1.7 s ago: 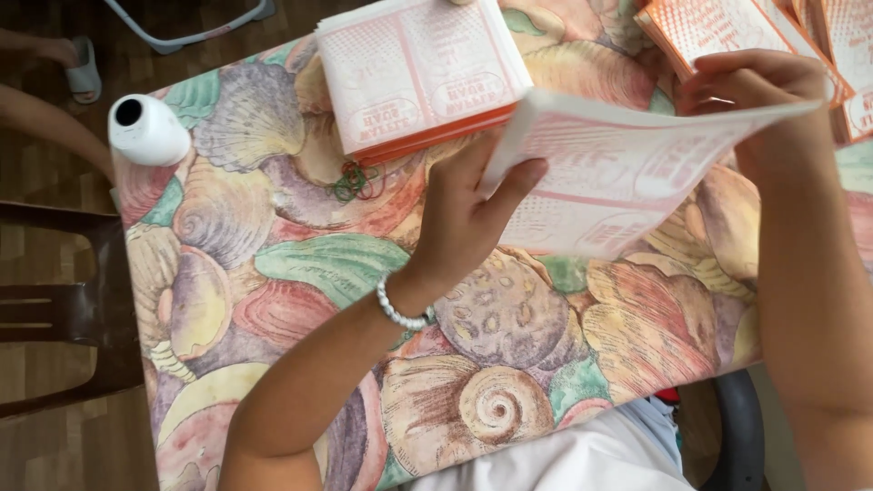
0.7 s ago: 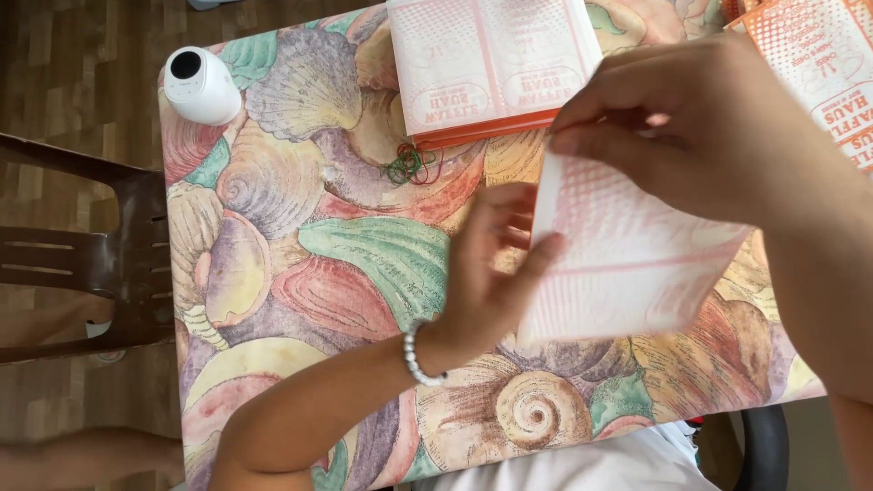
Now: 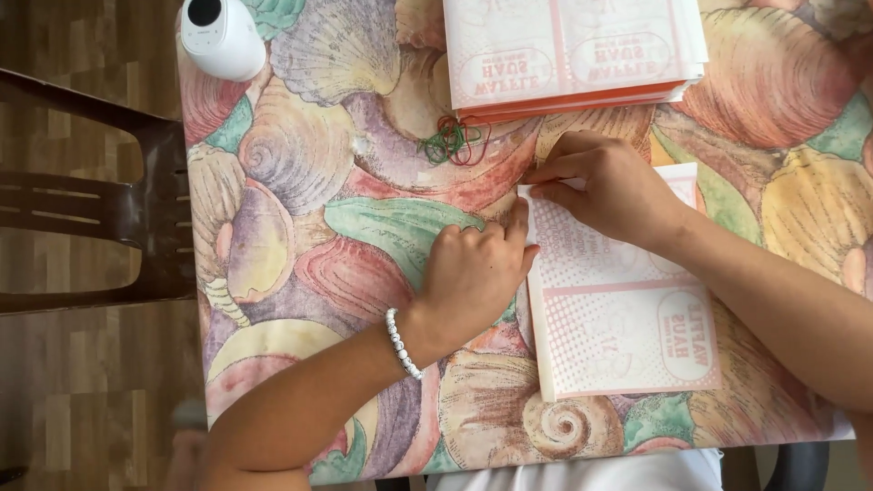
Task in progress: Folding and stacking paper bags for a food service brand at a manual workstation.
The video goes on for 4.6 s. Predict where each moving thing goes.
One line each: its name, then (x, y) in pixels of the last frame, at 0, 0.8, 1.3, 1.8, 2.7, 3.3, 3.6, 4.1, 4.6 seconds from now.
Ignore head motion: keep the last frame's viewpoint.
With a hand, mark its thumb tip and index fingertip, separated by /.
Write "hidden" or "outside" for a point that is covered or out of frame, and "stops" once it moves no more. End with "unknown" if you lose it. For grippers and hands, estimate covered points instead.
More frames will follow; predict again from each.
left hand: (533, 254)/(522, 206) (533, 253)/(522, 198) (533, 249)/(519, 197) (538, 247)/(521, 195) (539, 246)/(564, 194) (541, 234)/(581, 193) (545, 232)/(587, 192) (553, 229)/(597, 193) (554, 232)/(592, 195)
right hand: (535, 190)/(530, 179) (572, 204)/(572, 209) (566, 209)/(577, 211) (583, 215)/(546, 198) (678, 197)/(659, 198) (681, 201)/(642, 190) (688, 200)/(628, 191) (684, 199)/(644, 189) (699, 194)/(671, 180)

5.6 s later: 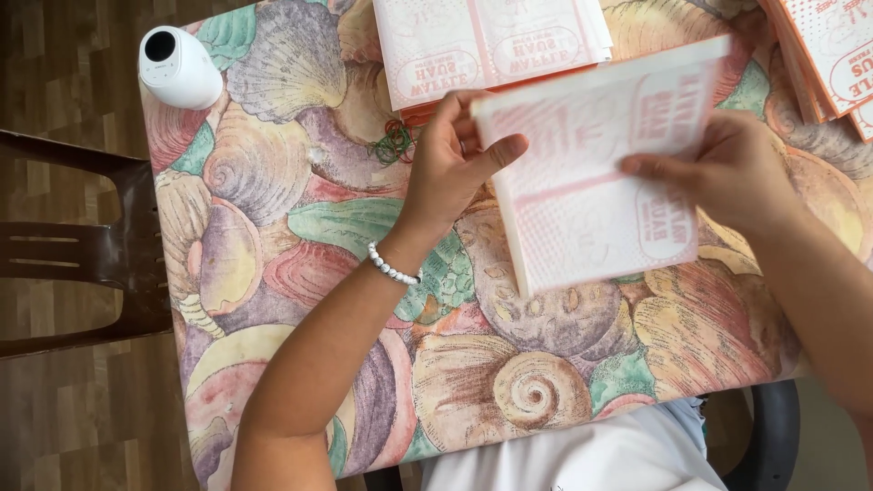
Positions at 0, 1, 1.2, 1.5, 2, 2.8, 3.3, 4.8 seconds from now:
orange and white Waffle Haus paper bag: (600, 175) (606, 194) (613, 169) (563, 165) (636, 177) (649, 188) (632, 207) (615, 234)
left hand: (521, 147)/(504, 118) (501, 141)/(498, 119) (504, 134)/(499, 127) (502, 134)/(498, 105) (587, 197)/(541, 104) (578, 191)/(586, 162) (564, 182)/(571, 159) (552, 196)/(558, 179)
right hand: (634, 168)/(633, 142) (666, 167)/(660, 152) (667, 142)/(667, 143) (694, 200)/(670, 81) (614, 182)/(625, 128) (618, 192)/(660, 165) (662, 217)/(727, 134) (702, 194)/(727, 160)

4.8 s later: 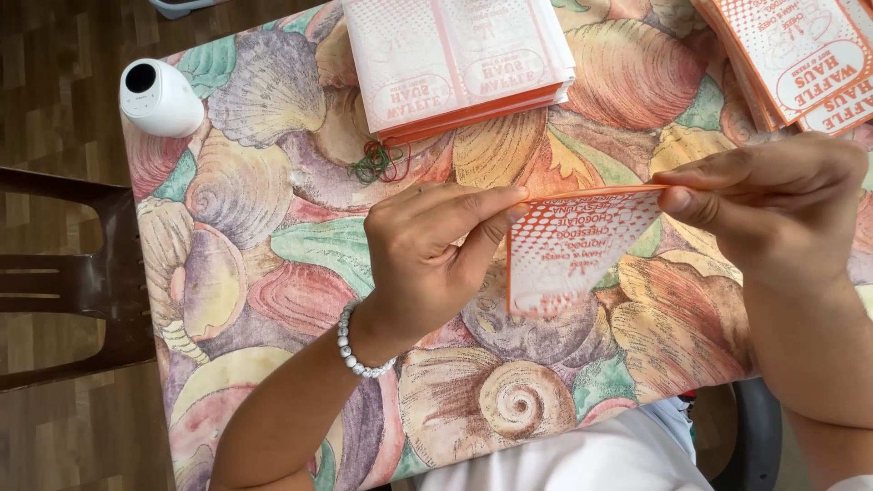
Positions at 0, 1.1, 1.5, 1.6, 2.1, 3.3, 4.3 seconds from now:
orange and white Waffle Haus paper bag: (580, 243) (554, 201) (582, 207) (580, 207) (584, 202) (587, 202) (578, 206)
left hand: (516, 210)/(519, 194) (478, 198)/(475, 176) (516, 229)/(526, 201) (516, 236)/(524, 201) (519, 248)/(525, 199) stops
right hand: (660, 202)/(680, 169) (506, 223)/(517, 225) (546, 257)/(551, 257) (550, 259)/(550, 259) (576, 257)/(563, 253) (644, 257)/(619, 238) (664, 152)/(658, 166)

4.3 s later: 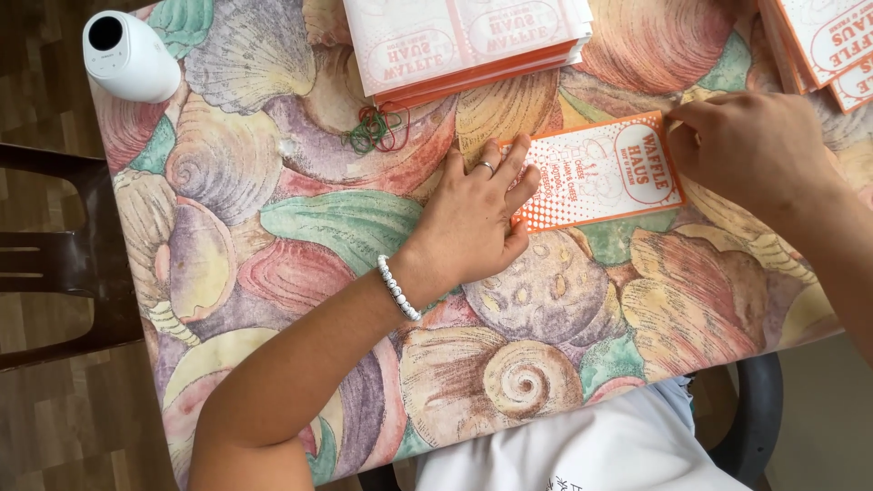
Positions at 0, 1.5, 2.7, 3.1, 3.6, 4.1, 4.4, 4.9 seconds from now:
orange and white Waffle Haus paper bag: (593, 173) (585, 176) (813, 26) stops
orange and white Waffle Haus paper bag: (464, 19) (464, 19) (464, 19) outside stops
left hand: (524, 225)/(531, 170) (532, 158)/(517, 139) (404, 71)/(410, 49) (412, 39)/(360, 3) (407, 57)/(400, 55) (405, 46)/(352, 8) (407, 44)/(395, 43) (406, 37)/(381, 8)
right hand: (683, 115)/(675, 131) (654, 135)/(623, 134) (521, 14)/outside (446, 11)/(447, 10) (440, 61)/(429, 48) (446, 34)/(449, 38) (452, 15)/(456, 21) (440, 45)/(441, 39)

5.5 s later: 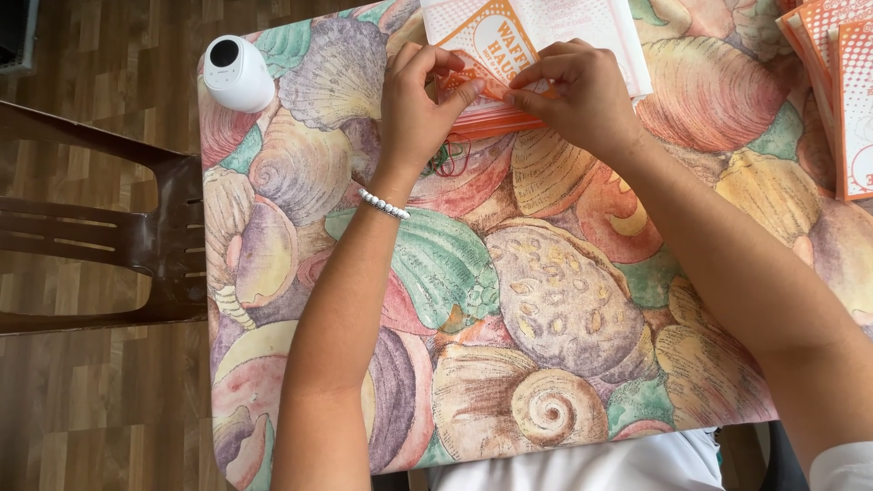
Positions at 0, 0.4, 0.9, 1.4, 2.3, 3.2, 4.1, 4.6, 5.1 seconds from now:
orange and white Waffle Haus paper bag: (532, 35) (534, 36) (535, 32) (526, 37) (524, 78) (644, 112) (640, 108) (634, 110) (625, 109)
left hand: (483, 82)/(461, 69) (477, 83)/(463, 79) (479, 84)/(456, 69) (476, 92)/(461, 64) (448, 54)/(450, 45) (554, 112)/(549, 114) (534, 117)/(539, 120) stops
right hand: (506, 93)/(514, 88) (504, 96)/(507, 87) (534, 55)/outside (516, 101)/(507, 60) unknown

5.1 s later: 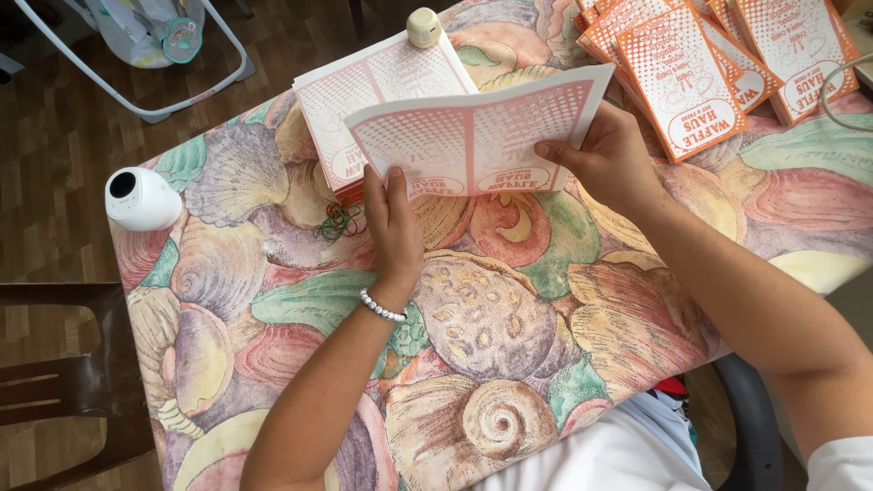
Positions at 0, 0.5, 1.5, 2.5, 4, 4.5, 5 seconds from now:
orange and white Waffle Haus paper bag: (475, 139) (476, 136) (492, 149) (465, 133) (474, 135) (481, 145) (479, 147)
left hand: (391, 171)/(403, 168) (396, 169)/(405, 158) (410, 171)/(421, 155) (407, 174)/(408, 159) (397, 165)/(401, 145) (397, 162)/(411, 151) (399, 160)/(415, 157)
right hand: (532, 153)/(545, 121) (536, 149)/(545, 125) (536, 147)/(540, 131) (430, 103)/(418, 60) (551, 124)/(550, 77) unknown

